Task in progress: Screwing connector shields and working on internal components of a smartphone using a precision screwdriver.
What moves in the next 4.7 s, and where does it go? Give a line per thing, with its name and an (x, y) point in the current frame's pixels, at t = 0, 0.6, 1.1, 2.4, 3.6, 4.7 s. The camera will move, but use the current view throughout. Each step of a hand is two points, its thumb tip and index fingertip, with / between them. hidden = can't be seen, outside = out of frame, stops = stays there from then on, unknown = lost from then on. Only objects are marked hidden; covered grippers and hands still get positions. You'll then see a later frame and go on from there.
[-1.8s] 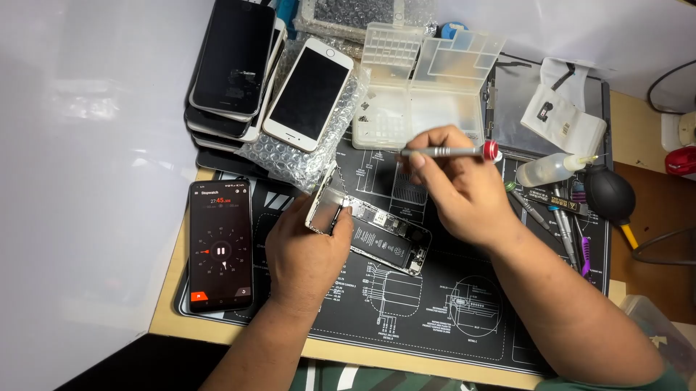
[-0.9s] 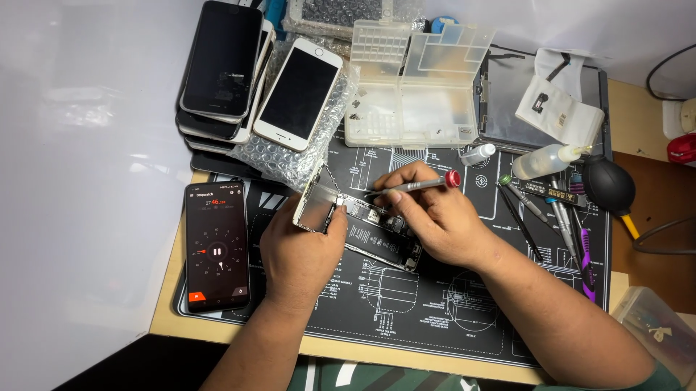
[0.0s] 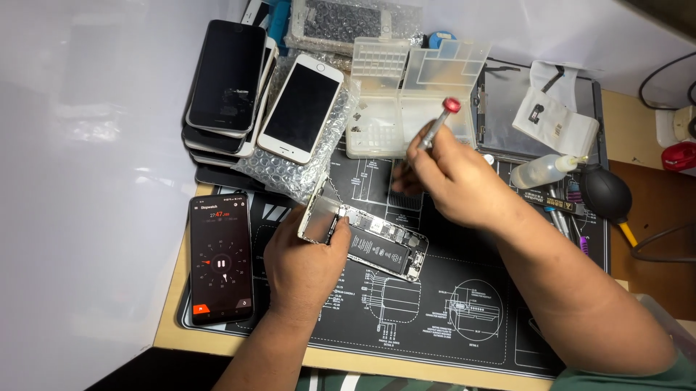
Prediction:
red-capped precision screwdriver: (434, 129) (426, 118) (397, 105) (499, 168) (478, 198) (472, 202)
right hand: (407, 154)/(406, 159) (401, 133)/(397, 131) (382, 116)/(375, 117) (475, 179)/(468, 178) (457, 201)/(453, 195) (446, 203)/(445, 197)

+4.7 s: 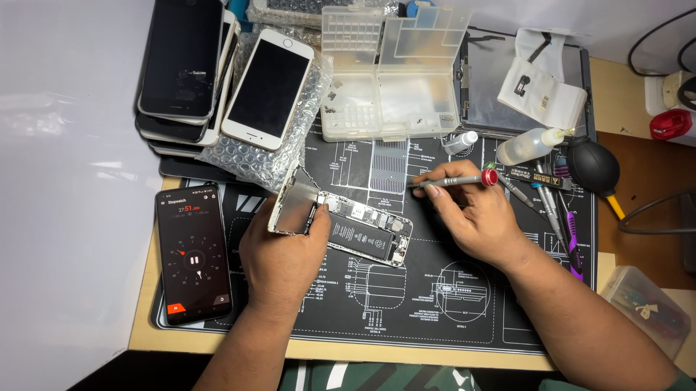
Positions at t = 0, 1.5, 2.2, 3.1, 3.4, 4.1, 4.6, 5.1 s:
red-capped precision screwdriver: (455, 181) (431, 177) (467, 156) (442, 175) (449, 175) (357, 190) stops
opened smartphone with attached white screen: (337, 219) (338, 220) (338, 218) (336, 219) (337, 219) (318, 215) stops
left hand: (317, 206)/(294, 206) (317, 205)/(294, 206) (317, 201)/(300, 204) (312, 205)/(303, 207) (309, 217)/(301, 206) (313, 217)/(306, 221) (311, 215)/(305, 217) (311, 209)/(305, 211)
right hand: (427, 185)/(427, 178) (411, 182)/(408, 176) (448, 165)/(443, 165) (417, 183)/(415, 178) (419, 185)/(420, 180) (333, 196)/(337, 196) stops

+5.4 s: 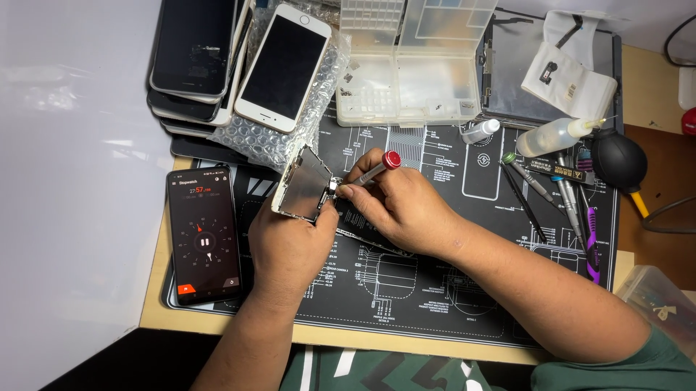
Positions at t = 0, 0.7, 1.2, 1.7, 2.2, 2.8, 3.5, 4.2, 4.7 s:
red-capped precision screwdriver: (369, 174) (372, 167) (381, 153) stops
left hand: (326, 194)/(321, 196) (325, 197)/(321, 201) (351, 199)/(316, 169) (303, 216)/(277, 197) (305, 221)/(190, 207) (345, 211)/(335, 208) (337, 208)/(337, 216) stops
right hand: (345, 182)/(350, 181) (345, 177)/(353, 177) (350, 166)/(357, 172) (356, 172)/(361, 173) (358, 173)/(362, 177) (356, 168)/(360, 176) stops

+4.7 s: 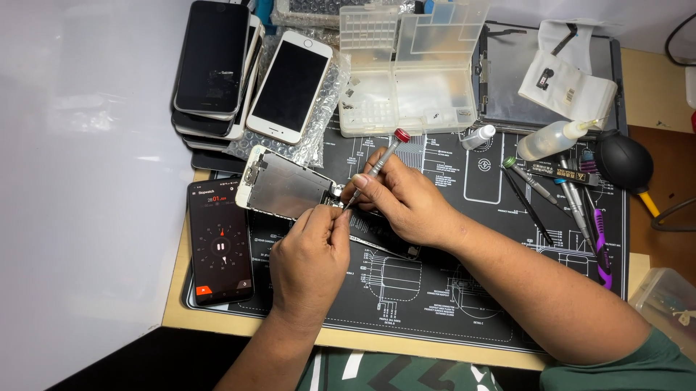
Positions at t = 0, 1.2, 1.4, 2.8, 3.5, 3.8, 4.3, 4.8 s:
red-capped precision screwdriver: (376, 166) (374, 171) (373, 173) (365, 181) (363, 185) (365, 183) (363, 184) (357, 188)
opened smartphone with attached white screen: (322, 200) (333, 210) stops
left hand: (341, 215)/(340, 222) (321, 225)/(308, 230) (321, 227)/(316, 226) stops
right hand: (352, 175)/(357, 184) (353, 186)/(357, 183) (352, 189)/(349, 189) (345, 195)/(355, 188) (344, 199)/(357, 190) (348, 197)/(348, 188) (345, 199)/(358, 189) (341, 204)/(345, 194)

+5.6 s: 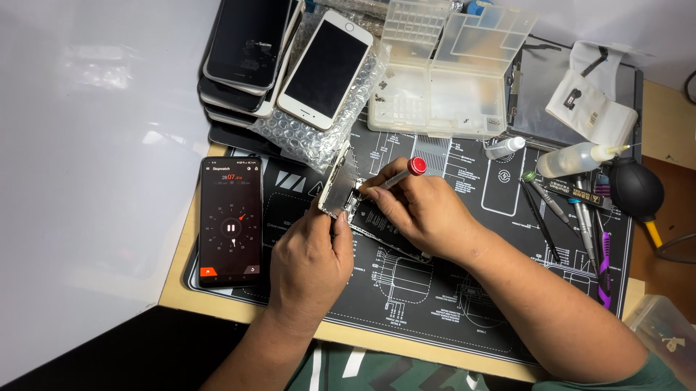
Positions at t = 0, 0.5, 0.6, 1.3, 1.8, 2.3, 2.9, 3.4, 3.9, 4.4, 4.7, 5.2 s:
red-capped precision screwdriver: (395, 179) (395, 177) (391, 182) (402, 169) (407, 166) (404, 164) (405, 159) (408, 160) (407, 163) stops
left hand: (342, 214)/(333, 202) (342, 214)/(333, 198) (343, 214)/(335, 198) (345, 212)/(316, 181) (343, 216)/(266, 183) (358, 222)/(350, 213) (371, 213)/(366, 211) (368, 208)/(369, 216) (366, 210)/(366, 216) (365, 209)/(365, 215) (366, 209)/(365, 214) (369, 223)/(346, 249)
right hand: (369, 189)/(373, 182) (370, 185)/(371, 178) (366, 191)/(370, 183) (375, 179)/(379, 176) (386, 178)/(384, 183) (389, 174)/(387, 175) (392, 170)/(385, 173) (392, 165)/(389, 175) (389, 169)/(390, 175) (388, 173)/(389, 177) (386, 173)/(388, 177) (388, 176)/(385, 173)

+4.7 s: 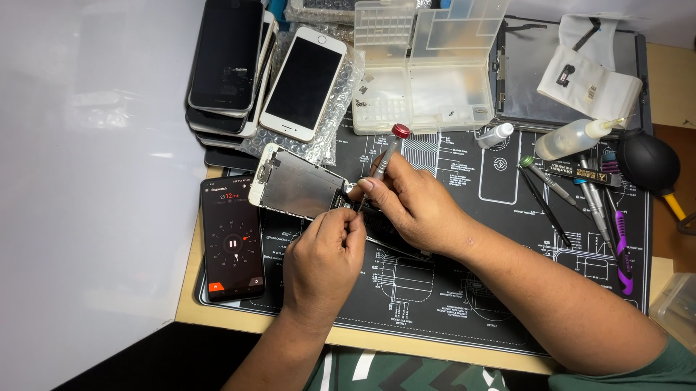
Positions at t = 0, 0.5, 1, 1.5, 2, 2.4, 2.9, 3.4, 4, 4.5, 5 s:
red-capped precision screwdriver: (381, 169) (381, 168) (376, 171) (371, 183) (370, 183) (366, 187) (369, 184) (359, 186) (359, 191) (346, 196) (346, 191)
opened smartphone with attached white screen: (335, 202) (337, 204) (337, 209) (343, 212) stops
left hand: (353, 215)/(352, 220) (353, 230)/(333, 256) (326, 220)/(315, 236) (331, 219)/(328, 216) (330, 218)/(326, 221) (329, 219)/(324, 223) (328, 220)/(324, 226) (328, 218)/(323, 226) (328, 219)/(323, 226) (327, 219)/(322, 222) (327, 219)/(321, 218)
right hand: (363, 179)/(368, 182) (366, 182)/(366, 178) (360, 188)/(362, 182) (352, 193)/(356, 187) (351, 194)/(355, 187) (350, 194)/(353, 187) (351, 194)/(348, 185) (347, 193)/(348, 188) (349, 199)/(375, 156) (351, 202)/(344, 180) (352, 193)/(340, 169)

